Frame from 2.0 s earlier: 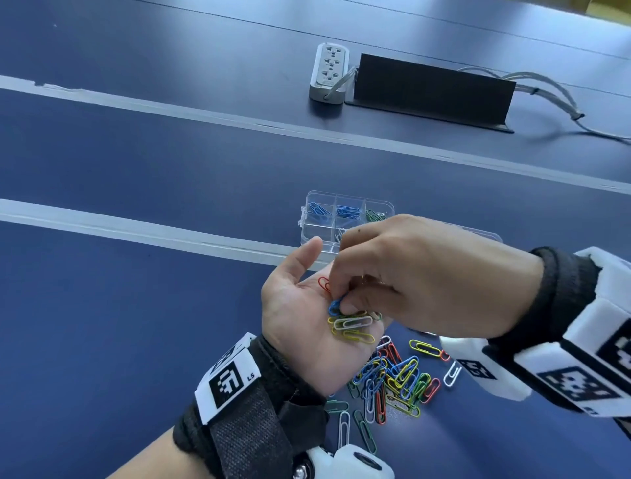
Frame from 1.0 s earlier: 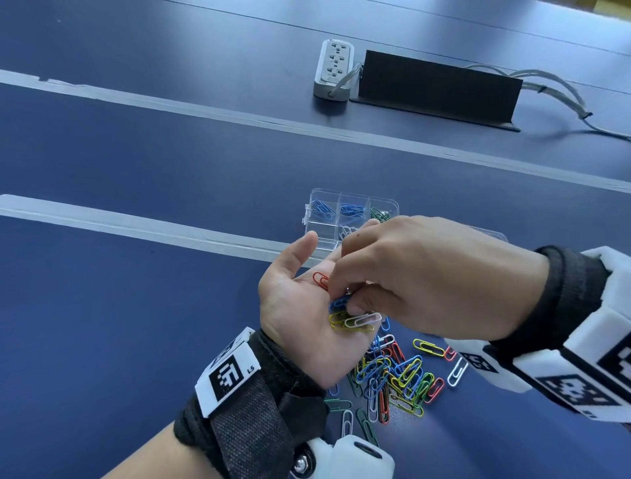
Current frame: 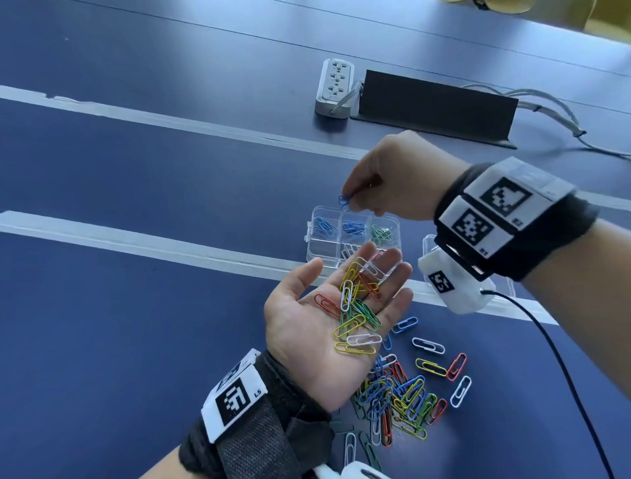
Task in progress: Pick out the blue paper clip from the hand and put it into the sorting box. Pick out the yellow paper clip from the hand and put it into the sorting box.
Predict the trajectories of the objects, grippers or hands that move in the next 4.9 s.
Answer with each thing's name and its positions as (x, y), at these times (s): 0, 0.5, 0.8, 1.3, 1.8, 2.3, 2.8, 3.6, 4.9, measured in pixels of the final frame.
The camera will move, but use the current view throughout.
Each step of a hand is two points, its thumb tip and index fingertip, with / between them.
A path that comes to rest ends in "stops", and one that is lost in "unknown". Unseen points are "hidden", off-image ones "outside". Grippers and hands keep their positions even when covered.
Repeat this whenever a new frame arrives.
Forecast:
bunch of white paper clips: (347, 295) (345, 292) (352, 291) (356, 295) (334, 293) (348, 306) (342, 302) (348, 306) (336, 300)
left hand: (326, 261)/(382, 247) (323, 258)/(379, 243) (321, 256)/(388, 246) (327, 255)/(390, 249) (329, 254)/(386, 246) (339, 263)/(380, 259) (332, 260)/(393, 248) (337, 265)/(394, 257) (326, 262)/(373, 245)
right hand: (351, 203)/(340, 200) (346, 214)/(329, 212) (364, 258)/(341, 254) (361, 274)/(348, 273) (372, 243)/(349, 239) (361, 277)/(348, 285) (394, 260)/(367, 270) (383, 291)/(374, 291) (360, 296)/(361, 293)

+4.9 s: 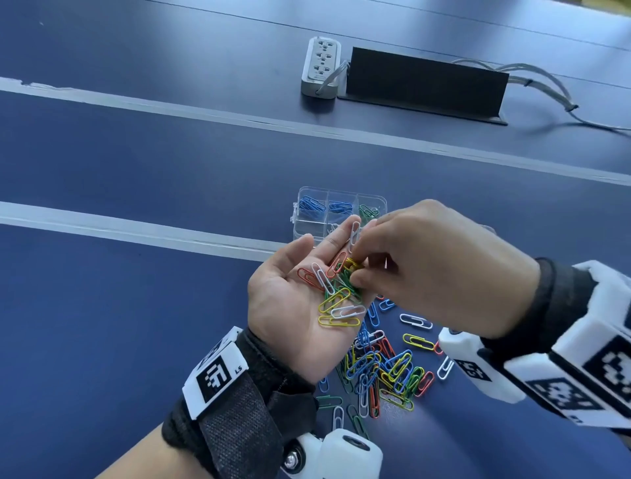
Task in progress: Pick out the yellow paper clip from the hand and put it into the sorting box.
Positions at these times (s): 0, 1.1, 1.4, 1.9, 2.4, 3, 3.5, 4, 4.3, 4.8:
bunch of yellow paper clips: (335, 305) (333, 288) (337, 309) (327, 302) (319, 292) (331, 208) (314, 218) (313, 224) stops
bunch of white paper clips: (322, 278) (323, 269) (322, 269) (327, 270) (328, 270) (328, 269) (330, 274) (331, 273) (342, 279) (350, 274)
bunch of green paper clips: (346, 282) (315, 293) (326, 281) (321, 292) (331, 289) (343, 286) (343, 291) (345, 291) (353, 300) (359, 296)
white paper clip: (348, 311) (342, 307) hidden hidden hidden (348, 301) (349, 303) (349, 302) (357, 311) (361, 308)
bunch of red paper clips: (310, 278) (306, 274) (304, 274) (311, 277) (308, 278) (312, 283) (314, 285) (314, 285) (322, 291) (326, 289)
left hand: (311, 240)/(359, 223) (308, 237)/(359, 218) (310, 237)/(360, 215) (319, 240)/(370, 215) (319, 248)/(367, 226) (333, 250)/(370, 226) (331, 251)/(367, 229) (329, 250)/(371, 229) (337, 255)/(386, 240) (331, 244)/(395, 241)
right hand: (344, 272)/(346, 271) (345, 295)/(356, 303) (329, 306)/(329, 301) (341, 309)/(340, 310) (338, 299)/(350, 312) (336, 211)/(337, 225) (315, 205)/(322, 218) (325, 206)/(319, 215) (353, 225)/(351, 242) (375, 259)/(359, 262)

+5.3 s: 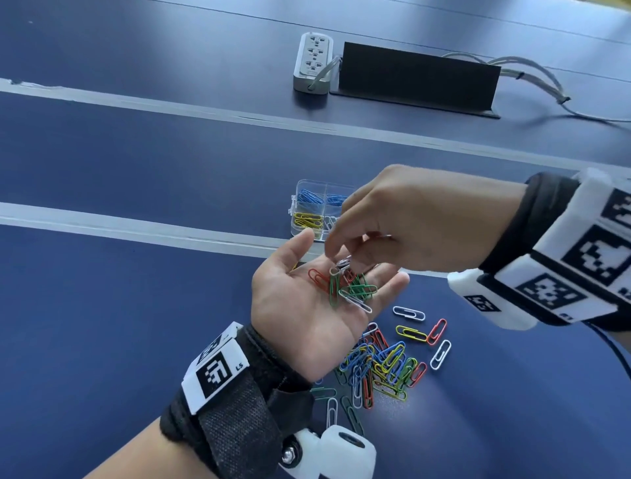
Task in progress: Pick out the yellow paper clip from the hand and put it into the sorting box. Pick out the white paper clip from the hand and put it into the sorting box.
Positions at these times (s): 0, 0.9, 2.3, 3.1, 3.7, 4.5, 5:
bunch of white paper clips: (342, 265) (332, 276) (333, 225) (333, 225) (333, 225) (333, 225) hidden
bunch of green paper clips: (354, 288) (322, 274) (337, 271) (350, 282) (328, 282) (336, 267) (335, 259)
bunch of red paper clips: (320, 281) (301, 273) (310, 280) (326, 287) (315, 278) (320, 282) (319, 283)
left hand: (318, 231)/(381, 226) (306, 234)/(350, 207) (314, 242)/(357, 223) (344, 257)/(384, 248) (324, 253)/(355, 223) (323, 247)/(355, 226) (323, 244)/(352, 224)
right hand: (348, 253)/(323, 264) (334, 281)/(336, 282) (340, 284)/(342, 276) (362, 293)/(366, 294) (336, 293)/(340, 297) (350, 279)/(364, 294) (335, 268)/(332, 277)

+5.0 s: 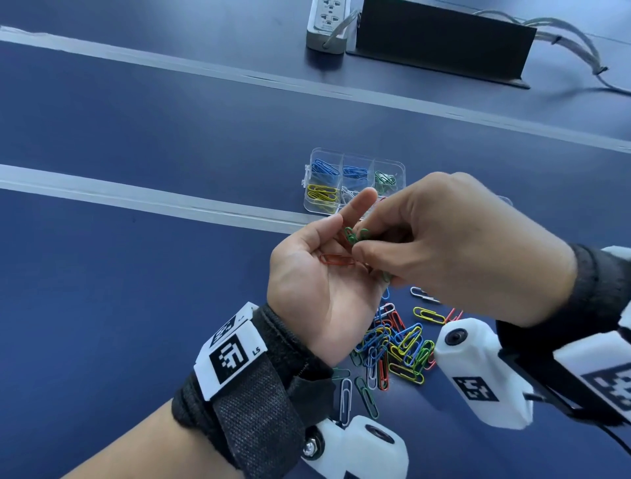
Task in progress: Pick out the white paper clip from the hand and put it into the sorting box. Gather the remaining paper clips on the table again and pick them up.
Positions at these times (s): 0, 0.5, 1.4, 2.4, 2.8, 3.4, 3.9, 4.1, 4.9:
bunch of green paper clips: (356, 235) (390, 154) hidden hidden hidden hidden hidden (385, 179) (385, 179)
white paper clip: hidden (356, 248) (369, 247) hidden hidden hidden hidden hidden hidden
bunch of red paper clips: (336, 260) (333, 254) (340, 253) (340, 252) (341, 257) (341, 242) (357, 228) (362, 223) (381, 206)
pile of mixed-colour paper clips: (393, 349) (393, 349) (393, 349) (393, 349) (393, 349) (393, 349) (393, 349) (393, 349) (383, 337)
left hand: (341, 219)/(375, 197) (339, 212)/(369, 199) (330, 210)/(389, 196) (329, 209)/(387, 205) (320, 208)/(380, 209) (322, 210)/(385, 211) (328, 199)/(386, 197) (332, 193)/(384, 188) (332, 372)/(338, 234)
right hand: (356, 244)/(351, 255) (391, 155)/(392, 165) (376, 181)/(358, 184) (367, 167)/(352, 179) (354, 235)/(342, 235) (351, 243)/(339, 241) (379, 179)/(379, 190) (411, 187)/(394, 192) (381, 358)/(381, 300)

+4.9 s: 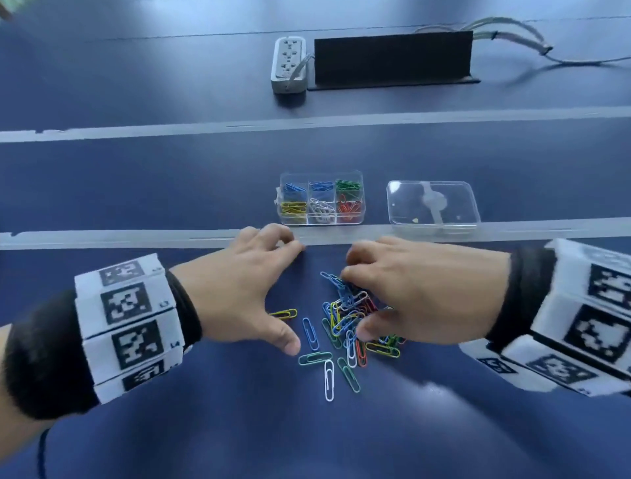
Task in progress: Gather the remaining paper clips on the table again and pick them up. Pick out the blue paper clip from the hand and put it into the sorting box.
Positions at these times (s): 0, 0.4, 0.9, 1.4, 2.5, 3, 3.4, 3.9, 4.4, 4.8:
pile of mixed-colour paper clips: (352, 318) (360, 317) (349, 302) (342, 294) (339, 248) (339, 259) (349, 235) (352, 259) (363, 268) (342, 252)
small bunch of blue paper clips: hidden hidden hidden hidden hidden hidden (348, 271) (352, 294) (359, 307) (347, 286)
left hand: (310, 353)/(309, 239) (343, 416)/(312, 271) (319, 389)/(331, 254) (326, 368)/(323, 245) (350, 273)/(354, 262) (336, 218)/(366, 215) (336, 207)/(373, 194) (337, 233)/(378, 217) (350, 236)/(404, 231) (324, 226)/(367, 210)
right hand: (349, 335)/(352, 288) (412, 396)/(409, 299) (380, 416)/(370, 279) (365, 383)/(365, 265) (341, 251)/(345, 252) (323, 224)/(302, 227) (375, 209)/(343, 207) (354, 229)/(339, 227) (317, 229)/(349, 246) (343, 204)/(335, 206)

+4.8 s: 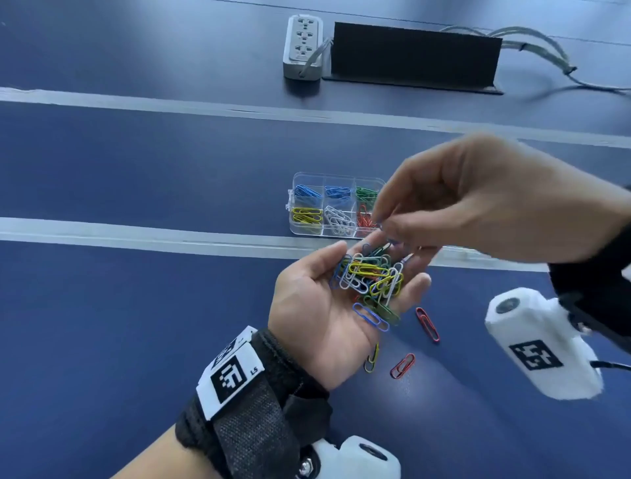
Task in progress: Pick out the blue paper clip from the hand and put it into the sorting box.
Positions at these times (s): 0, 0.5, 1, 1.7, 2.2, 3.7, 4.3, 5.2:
pile of mixed-colour paper clips: (370, 278) (349, 266) (360, 272) (354, 272) (352, 268) (356, 279) (359, 288) (365, 289)
small bunch of blue paper clips: (371, 317) (364, 305) (388, 215) hidden hidden (363, 244) (372, 245) (388, 235)
left hand: (350, 245)/(398, 230) (339, 247)/(387, 227) (338, 248)/(385, 223) (333, 236)/(384, 218) (330, 235)/(382, 216) (348, 243)/(399, 231) (368, 238)/(393, 236) (376, 241)/(385, 251)
right hand: (383, 228)/(375, 230) (368, 325)/(357, 330) (378, 197)/(362, 208) (352, 237)/(347, 232) (359, 237)/(346, 229) (358, 218)/(347, 231) (385, 217)/(357, 240) (395, 215)/(379, 230)

